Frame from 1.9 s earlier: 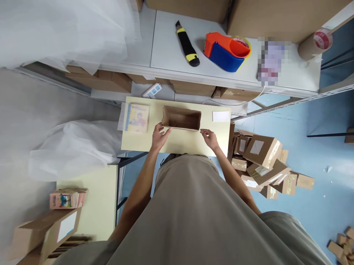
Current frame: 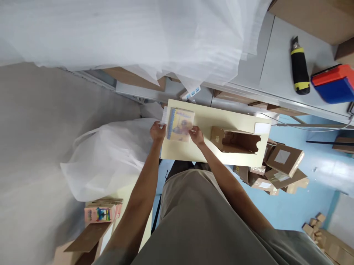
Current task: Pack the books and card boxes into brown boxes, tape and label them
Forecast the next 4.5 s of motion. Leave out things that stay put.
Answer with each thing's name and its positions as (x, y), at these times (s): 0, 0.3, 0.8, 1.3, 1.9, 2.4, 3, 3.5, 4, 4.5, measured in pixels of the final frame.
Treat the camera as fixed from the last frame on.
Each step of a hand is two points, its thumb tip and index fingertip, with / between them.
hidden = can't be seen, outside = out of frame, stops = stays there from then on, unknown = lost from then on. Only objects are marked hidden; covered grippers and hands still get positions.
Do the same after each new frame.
book wrapped in white foam: (180, 124) (182, 125) (186, 132) (217, 143) (258, 140) (245, 136) (233, 135) (236, 138) stops
left hand: (165, 125)/(162, 122) (172, 126)/(172, 127) (176, 128)/(176, 131) (209, 146)/(204, 139) (261, 149)/(245, 138) (246, 141)/(239, 144) (241, 146)/(238, 142) (224, 147)/(226, 141) (229, 147)/(229, 139) (227, 147)/(227, 137)
right hand: (188, 130)/(191, 127) (187, 126)/(191, 128) (191, 134)/(194, 135) (234, 149)/(228, 146) (269, 150)/(272, 134) (267, 143)/(260, 134) (244, 138)/(237, 133) (254, 144)/(251, 139) (246, 146)/(248, 136) (242, 148)/(241, 144)

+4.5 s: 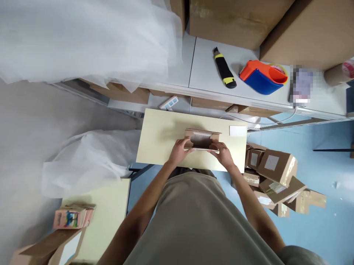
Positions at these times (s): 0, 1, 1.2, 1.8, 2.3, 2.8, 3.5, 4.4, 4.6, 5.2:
orange and blue tape dispenser: (263, 77) (263, 77) (263, 77) (263, 77) (263, 77) (263, 77) (263, 77) (261, 77) (248, 101) (205, 145)
left hand: (194, 148)/(193, 139) (191, 139)/(191, 124) (190, 141)/(191, 135) (190, 139)/(189, 137) (189, 136)/(189, 136) (190, 137)/(190, 138) (193, 139)/(192, 140) (255, 113)/(254, 110) (232, 134)/(232, 128) (197, 162)/(196, 158)
right hand: (209, 149)/(209, 145) (215, 144)/(217, 133) (215, 146)/(213, 141) (215, 145)/(213, 144) (215, 142)/(214, 143) (218, 143)/(216, 143) (221, 145)/(218, 144) (256, 85)/(259, 81) (246, 115)/(248, 108) (201, 158)/(205, 149)

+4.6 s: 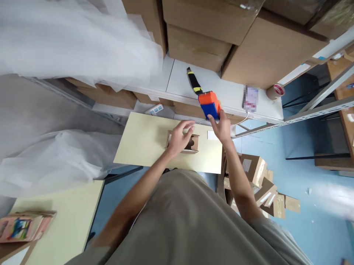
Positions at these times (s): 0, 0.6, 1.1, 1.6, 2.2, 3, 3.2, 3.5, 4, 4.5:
small brown cardboard box: (185, 143) (185, 143) (185, 143) (185, 143) (171, 141) (150, 141) (150, 139) (141, 138) (146, 138) (151, 137)
orange and blue tape dispenser: (210, 105) (174, 136) (157, 145) (156, 151) (170, 139) (161, 135) (163, 134) (161, 134) (156, 135) (169, 137)
left hand: (194, 126)/(196, 123) (165, 148)/(165, 146) (141, 132)/(147, 134) (145, 139)/(150, 144) (157, 137)/(159, 143) (169, 144)/(167, 140) (167, 147)/(167, 139) (169, 146)/(168, 135) unknown
right hand: (209, 114)/(212, 111) (168, 145)/(175, 140) (154, 153)/(165, 149) (151, 152)/(164, 152) (161, 140)/(178, 144) (150, 135)/(166, 133) (151, 134)/(168, 133) (149, 134)/(166, 133) (145, 135)/(160, 133) (159, 138)/(174, 137)

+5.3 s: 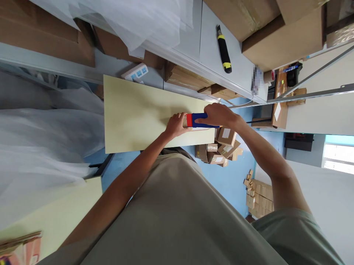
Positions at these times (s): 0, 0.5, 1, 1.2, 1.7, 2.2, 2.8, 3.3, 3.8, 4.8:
small brown cardboard box: (191, 124) (191, 126) (200, 129) (203, 129) (204, 128) (200, 128) (198, 128) (199, 127) (198, 128) (197, 124)
orange and blue tape dispenser: (201, 120) (202, 122) (202, 121) (203, 120) (205, 120) (206, 122) (204, 121) (204, 120) (205, 120) (192, 112)
left hand: (189, 128)/(186, 115) (188, 128)/(186, 116) (188, 128)/(185, 112) (186, 131)/(181, 120) (206, 130)/(210, 129) (207, 128)/(207, 126) (207, 127)/(205, 113) (208, 126)/(206, 116) (205, 121)/(202, 116) (201, 125)/(204, 122)
right hand: (194, 122)/(207, 119) (196, 123)/(208, 120) (197, 124)/(207, 118) (198, 124)/(206, 116) (200, 124)/(204, 114) (202, 124)/(207, 117) (200, 125)/(206, 116) (202, 123)/(206, 116) (202, 122)/(207, 116) (185, 114)/(190, 105)

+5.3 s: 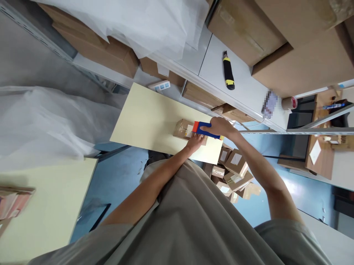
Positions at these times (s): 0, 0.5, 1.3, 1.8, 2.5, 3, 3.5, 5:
orange and blue tape dispenser: (207, 130) (207, 137) (204, 137) (229, 142) (212, 141) (211, 142) (213, 137) (203, 150)
left hand: (200, 140)/(206, 136) (198, 146)/(204, 144) (191, 138)/(190, 127) (192, 139)/(189, 128) (193, 139)/(189, 128) (193, 140)/(189, 128) (189, 134)/(177, 123) (168, 138)/(168, 136)
right hand: (199, 128)/(209, 130) (201, 137)/(209, 135) (200, 137)/(203, 134) (224, 141)/(230, 143) (211, 141)/(213, 140) (209, 143)/(211, 143) (214, 137)/(213, 141) (202, 149)/(201, 151)

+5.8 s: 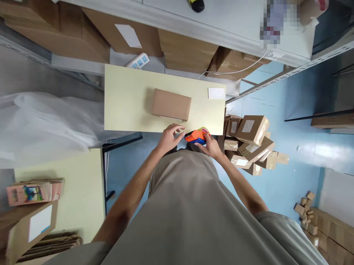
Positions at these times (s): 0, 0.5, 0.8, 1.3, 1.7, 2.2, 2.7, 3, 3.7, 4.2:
small brown cardboard box: (171, 105) (171, 105) (171, 105) (171, 105) (171, 105) (172, 104) (170, 105) (171, 104) (178, 103) (176, 109)
orange and blue tape dispenser: (197, 137) (204, 135) (205, 133) (204, 125) (203, 125) (203, 126) (193, 129) (195, 130) (200, 107) (183, 126)
left hand: (185, 132)/(185, 128) (193, 131)/(193, 132) (188, 130)/(188, 131) (177, 122)/(177, 122) (177, 121)/(175, 120) (180, 113)/(181, 117) (177, 113)/(173, 116) (178, 113)/(173, 115) (178, 117)/(172, 112) (184, 103)/(169, 97)
right hand: (195, 143)/(200, 135) (204, 140)/(207, 132) (207, 138)/(208, 128) (202, 130)/(207, 122) (201, 129)/(206, 123) (200, 132)/(203, 127) (193, 134)/(194, 129) (197, 135)/(197, 131) (201, 111)/(200, 106) (187, 128)/(183, 127)

